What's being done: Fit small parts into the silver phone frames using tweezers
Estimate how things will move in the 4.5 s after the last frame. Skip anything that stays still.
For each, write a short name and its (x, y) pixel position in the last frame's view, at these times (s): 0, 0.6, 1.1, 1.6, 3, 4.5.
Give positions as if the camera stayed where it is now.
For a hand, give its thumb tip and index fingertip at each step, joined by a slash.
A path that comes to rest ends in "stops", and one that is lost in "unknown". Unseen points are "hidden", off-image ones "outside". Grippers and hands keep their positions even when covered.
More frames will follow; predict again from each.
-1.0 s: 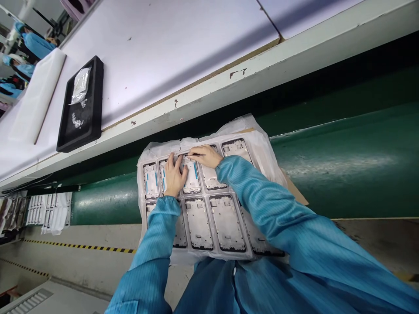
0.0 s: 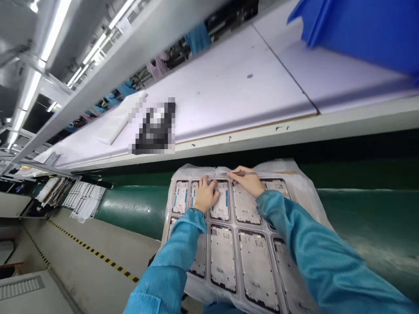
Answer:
metal tweezers: (242, 174) (325, 280) (378, 313) outside hidden hidden
tiny clear part: hidden hidden hidden (141, 154) outside outside
left hand: (221, 188)/(218, 177) (150, 140)/(150, 143) (156, 133)/(151, 133) (145, 147)/(142, 150) outside (249, 206)/(243, 193)
right hand: (226, 174)/(232, 177) (294, 264)/(294, 266) (329, 291)/(324, 283) (373, 309)/(361, 294) unknown

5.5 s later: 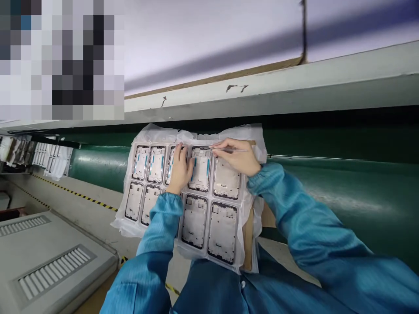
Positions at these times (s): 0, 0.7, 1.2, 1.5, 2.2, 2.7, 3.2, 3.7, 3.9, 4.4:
metal tweezers: (229, 149) (221, 150) (217, 151) (242, 157) (260, 254) (174, 290) outside outside outside outside
tiny clear part: hidden hidden hidden hidden hidden hidden (6, 104) (24, 285) (25, 285) (15, 311)
left hand: (192, 160)/(191, 148) (197, 159)/(199, 149) (198, 159)/(200, 149) (201, 160)/(202, 148) (71, 91)/(74, 92) (93, 86)/(92, 75) outside/(14, 102) (4, 291)/(34, 271) (11, 291)/(36, 272) outside/(26, 297)
right hand: (211, 150)/(216, 154) (207, 149)/(209, 152) (207, 150)/(209, 153) (222, 156)/(226, 159) (227, 235)/(233, 227) (162, 260)/(160, 257) (141, 279)/(141, 277) outside (48, 313)/outside outside

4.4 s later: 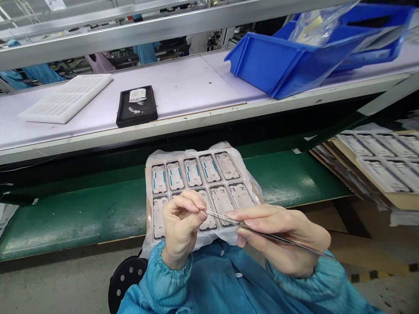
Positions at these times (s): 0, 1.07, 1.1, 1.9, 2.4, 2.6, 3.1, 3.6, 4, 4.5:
metal tweezers: (268, 235) (376, 158) (374, 158) (374, 152) (381, 151) (338, 152) (241, 149) (239, 150) (239, 151) (236, 153)
tiny clear part: (204, 211) (319, 157) (318, 156) (333, 148) (342, 145) (306, 145) (233, 149) (228, 151) stops
left hand: (209, 212)/(196, 214) (314, 154)/(296, 158) (315, 153)/(298, 158) (249, 151)/(242, 152) (233, 165)/(218, 155) (227, 162)/(215, 157) (221, 160)/(217, 155) (223, 160)/(218, 155) (222, 161)/(220, 157) (219, 165)/(218, 158)
right hand: (236, 228)/(248, 226) (340, 166)/(369, 154) (340, 165)/(368, 154) (346, 157)/(371, 148) (352, 155)/(375, 147) (323, 152)/(333, 155) (236, 148)/(236, 153) (232, 149)/(234, 155) stops

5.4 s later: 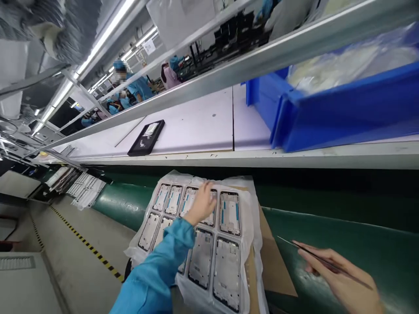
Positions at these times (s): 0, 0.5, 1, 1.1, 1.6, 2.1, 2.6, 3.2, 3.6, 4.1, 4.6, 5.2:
metal tweezers: (323, 262) (270, 288) (231, 311) (226, 310) (127, 260) (78, 232) (82, 232) (92, 237) (96, 239) (97, 238) (121, 233) (131, 237)
silver phone frame: (149, 231) (149, 231) (149, 231) (149, 231) (149, 231) (149, 231) (149, 231) (149, 231) (149, 231) (149, 231) (154, 224) (154, 226)
tiny clear part: hidden hidden hidden hidden (93, 203) (81, 220) (86, 218) (94, 221) (98, 223) (99, 222) (120, 219) (127, 222)
left hand: (211, 196)/(213, 184) (146, 145)/(147, 146) unknown
right hand: (298, 254)/(299, 252) (257, 272)/(262, 269) (215, 289)/(225, 288) (210, 289)/(220, 289) (131, 248)/(123, 248) (89, 230)/(70, 226) (93, 229)/(76, 226) (100, 233)/(88, 234) (100, 233)/(96, 237) (103, 232)/(93, 234) (125, 231)/(115, 228) (132, 232)/(127, 232)

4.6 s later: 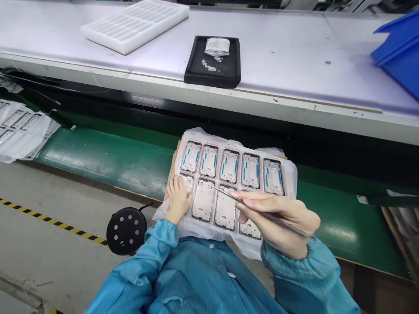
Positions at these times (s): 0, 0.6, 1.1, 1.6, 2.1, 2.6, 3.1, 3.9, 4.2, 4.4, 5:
metal tweezers: (263, 214) (266, 216) (254, 214) (256, 215) (267, 219) (240, 192) (200, 181) (200, 181) (200, 180) (204, 181) (229, 184)
silver phone frame: (185, 188) (184, 190) (185, 193) (184, 191) (178, 188) (189, 196) stops
tiny clear part: (212, 187) (221, 191) (214, 192) (221, 195) (230, 197) (217, 182) (191, 178) (191, 177) (191, 176) (192, 176) hidden
left hand: (187, 191)/(181, 178) (184, 195)/(179, 173) (190, 203)/(182, 181) (188, 201)/(184, 174) (177, 184)/(175, 175) (183, 184)/(183, 173) (182, 185)/(182, 174) (183, 188)/(185, 177) (183, 188)/(185, 177) (181, 188)/(185, 177) (180, 168)/(186, 160)
right hand: (237, 206)/(241, 206) (241, 206)/(246, 209) (231, 205)/(236, 210) (237, 208)/(241, 213) (246, 210)/(250, 214) (228, 189)/(229, 193) (194, 180)/(194, 184) (194, 180)/(194, 183) (194, 179)/(193, 183) (195, 179)/(197, 183) (216, 177)/(216, 181)

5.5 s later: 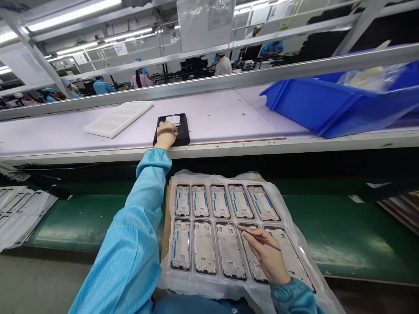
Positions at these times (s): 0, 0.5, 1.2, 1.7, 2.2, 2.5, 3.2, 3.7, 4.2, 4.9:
metal tweezers: (257, 237) (259, 235) (205, 255) (217, 258) (232, 258) (235, 252) (282, 246) (317, 229) (312, 231) (270, 237)
silver phone frame: (204, 247) (204, 247) (204, 247) (204, 247) (204, 247) (204, 247) (204, 247) (206, 243) (202, 249) (214, 259)
tiny clear part: hidden (179, 127) (162, 246) (174, 240) (188, 236) (191, 233) (230, 235) (272, 220) (273, 220) (243, 220)
left hand: (177, 132)/(176, 134) (185, 122)/(178, 127) (157, 243)/(159, 241) (174, 241)/(167, 224) (187, 235)/(180, 218) (191, 231)/(182, 213) (226, 233)/(209, 216) (212, 243)/(201, 232) (203, 251)/(195, 233) (214, 241)/(207, 223)
right hand: (244, 233)/(249, 238) (242, 230)/(250, 235) (191, 261)/(189, 258) (202, 260)/(196, 254) (215, 256)/(208, 253) (216, 252)/(217, 245) (256, 249)/(269, 243) (291, 228)/(300, 230) (287, 230)/(298, 229) (249, 228)/(253, 234)

